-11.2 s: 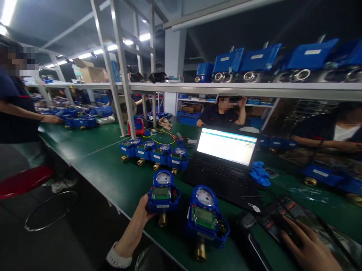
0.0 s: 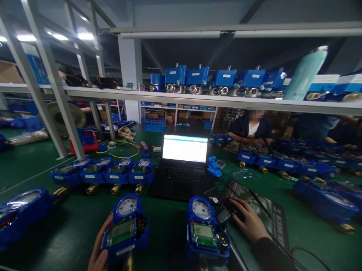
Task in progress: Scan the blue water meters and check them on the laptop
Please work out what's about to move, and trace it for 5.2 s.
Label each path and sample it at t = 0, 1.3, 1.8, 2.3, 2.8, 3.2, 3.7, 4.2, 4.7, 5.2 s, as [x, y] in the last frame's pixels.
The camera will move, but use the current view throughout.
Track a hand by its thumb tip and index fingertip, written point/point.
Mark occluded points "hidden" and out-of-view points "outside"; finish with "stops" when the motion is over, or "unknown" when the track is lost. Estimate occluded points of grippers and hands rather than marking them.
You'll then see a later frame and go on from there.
black handheld barcode scanner: [230, 233] hidden hidden [258, 253] [235, 237] stops
black computer mouse: [234, 207] [236, 220] [236, 220] [240, 216] [243, 213] [233, 207] stops
left hand: [106, 239]/[110, 220] [131, 248]/[113, 220] [133, 250]/[114, 220] [132, 243]/[113, 217] stops

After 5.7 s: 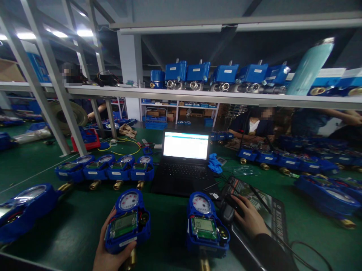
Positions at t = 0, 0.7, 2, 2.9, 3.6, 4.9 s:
black computer mouse: [234, 202] [234, 203] [233, 202] [233, 201] [233, 201] [236, 214]

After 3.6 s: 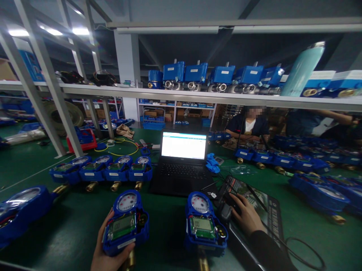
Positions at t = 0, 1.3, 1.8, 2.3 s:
black handheld barcode scanner: [232, 230] hidden hidden [255, 236]
black computer mouse: [230, 200] [233, 212] [233, 212] hidden

